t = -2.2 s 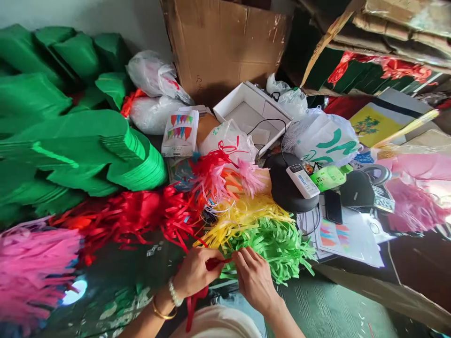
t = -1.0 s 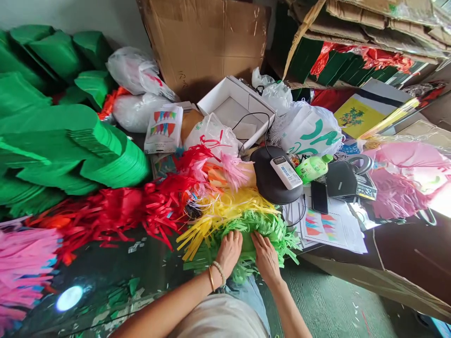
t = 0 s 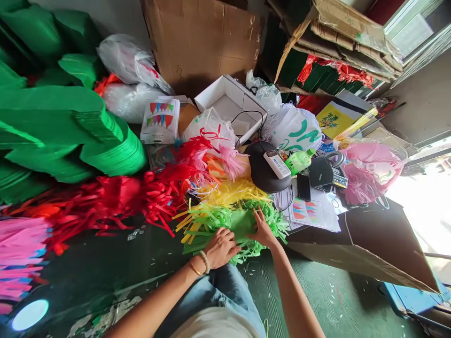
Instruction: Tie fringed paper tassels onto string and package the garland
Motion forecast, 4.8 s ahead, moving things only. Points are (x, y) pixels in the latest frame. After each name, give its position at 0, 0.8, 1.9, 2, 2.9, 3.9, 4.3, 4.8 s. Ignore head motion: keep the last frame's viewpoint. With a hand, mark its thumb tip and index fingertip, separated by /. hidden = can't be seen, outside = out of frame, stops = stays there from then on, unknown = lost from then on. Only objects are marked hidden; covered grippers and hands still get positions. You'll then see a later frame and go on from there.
light green fringed paper tassel: (241, 225) (253, 223) (245, 225) (244, 225) (250, 220) (239, 225) (244, 219) (246, 226)
left hand: (242, 248)/(237, 250) (244, 240)/(254, 230) (235, 231)/(238, 230) (233, 228)/(235, 230) (243, 228)/(251, 220) (210, 207)/(211, 200) (239, 225)/(245, 216) (238, 230)/(243, 228)
right hand: (249, 235)/(253, 208) (274, 215)/(275, 203) (257, 229)/(251, 219) (256, 228)/(251, 220) (253, 212)/(254, 217) (252, 225)/(244, 213) (252, 223)/(245, 212) (256, 228)/(247, 226)

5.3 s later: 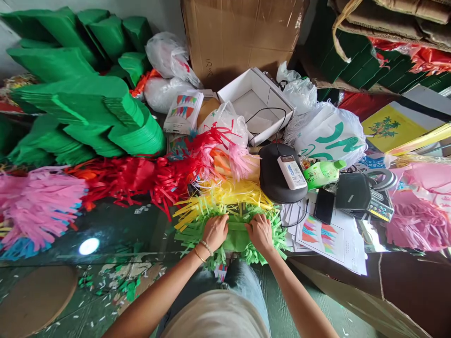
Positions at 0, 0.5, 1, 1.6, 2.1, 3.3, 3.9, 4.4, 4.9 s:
light green fringed paper tassel: (237, 227) (240, 225) (237, 225) (236, 223) (237, 221) (237, 221) (229, 217) (120, 274) (135, 257)
left hand: (225, 222)/(229, 220) (233, 229)/(240, 227) (232, 224)/(234, 225) (227, 226)/(235, 226) (235, 222)/(236, 224) (232, 227)/(238, 227) (211, 215)/(219, 208) (28, 298)/(47, 277) (120, 249)/(130, 239)
right hand: (247, 222)/(250, 228) (247, 223)/(246, 222) (246, 226)/(244, 227) (244, 227)/(241, 229) (242, 224)/(241, 224) (242, 227)/(238, 229) (250, 231)/(248, 215) (258, 235)/(251, 221) (129, 255)/(127, 257)

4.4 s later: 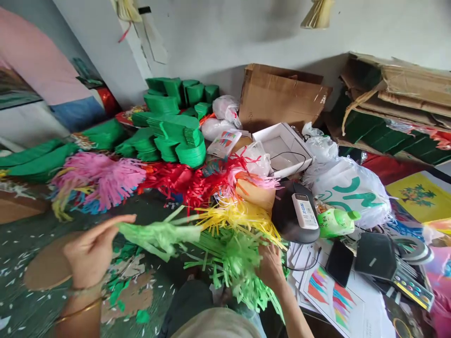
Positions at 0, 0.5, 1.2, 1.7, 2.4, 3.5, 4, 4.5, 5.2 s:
light green fringed paper tassel: (161, 235) (188, 242) (156, 234) (157, 247) (153, 238) stops
left hand: (124, 223)/(132, 216) (162, 221)/(171, 215) (139, 204)/(144, 209) (147, 214)/(145, 222) (135, 207)/(139, 211) (138, 208)/(140, 212) (137, 210)/(139, 213) stops
right hand: (261, 262)/(256, 244) (165, 228)/(163, 228) (139, 207)/(141, 207) (149, 214)/(146, 220) (175, 197)/(177, 201) (143, 211)/(147, 214) (140, 215)/(143, 213) (143, 212)/(143, 214) (143, 212)/(144, 213)

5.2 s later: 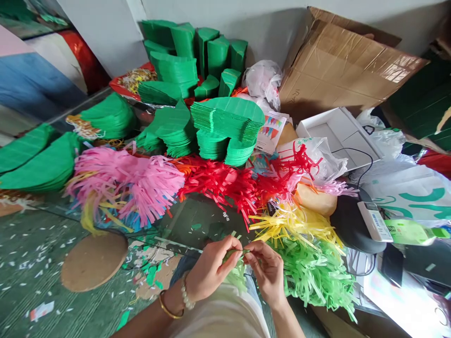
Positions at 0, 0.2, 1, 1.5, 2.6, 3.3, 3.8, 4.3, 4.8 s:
light green fringed paper tassel: (237, 269) (238, 271) (240, 255) (264, 253) (258, 187) (268, 166) stops
light green fringed paper tassel: hidden hidden hidden hidden hidden hidden (303, 255) (314, 263) (327, 262)
left hand: (240, 251)/(239, 257) (239, 248)/(237, 255) (261, 254)/(260, 258) (288, 252)/(282, 255) (270, 190)/(264, 186) (326, 282)/(325, 281) (276, 246)/(273, 235) (316, 287)/(323, 279) (311, 263)/(322, 254)
right hand: (246, 254)/(244, 254) (245, 252)/(243, 249) (267, 256)/(259, 258) (295, 257)/(289, 260) (308, 182)/(305, 185) (337, 263)/(330, 265) (328, 276)/(332, 263) (335, 293)/(327, 277) (360, 290)/(354, 283)

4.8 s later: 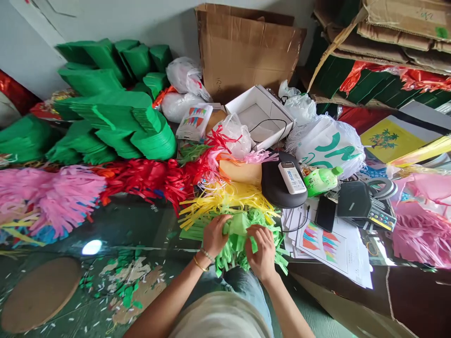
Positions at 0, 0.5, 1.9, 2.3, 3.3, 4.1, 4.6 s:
light green fringed paper tassel: (238, 226) (238, 226) (169, 193) (82, 192) (124, 227) (129, 229) (140, 226)
left hand: (223, 231)/(233, 219) (218, 231)/(234, 225) (145, 206)/(151, 199) (48, 198)/(53, 200) (96, 240)/(96, 239) (75, 236)/(76, 236) (114, 255)/(131, 240)
right hand: (251, 240)/(246, 236) (238, 249)/(238, 243) unknown

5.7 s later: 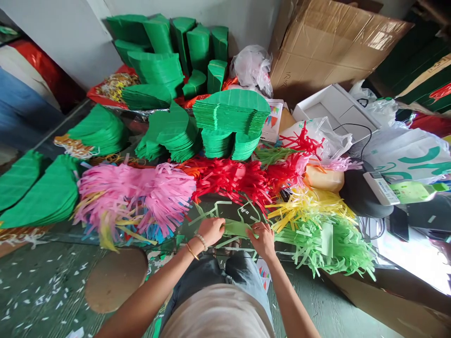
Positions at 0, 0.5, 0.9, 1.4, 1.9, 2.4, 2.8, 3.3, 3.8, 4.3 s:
left hand: (222, 226)/(224, 228) (218, 215)/(221, 211) (235, 236)/(239, 235) (216, 221)/(225, 218) (228, 242)/(235, 239) (218, 226)/(217, 228) (228, 238)/(235, 233) (227, 232)/(229, 231) (218, 228)/(222, 227) (230, 234)/(235, 233)
right hand: (248, 229)/(250, 238) (250, 229)/(250, 232) (249, 232)/(247, 227) (248, 236)/(242, 230) (241, 243)/(235, 239) (247, 231)/(245, 230) (248, 229)/(246, 230) (243, 235)/(239, 233) (245, 228)/(246, 228) (237, 235)/(234, 233)

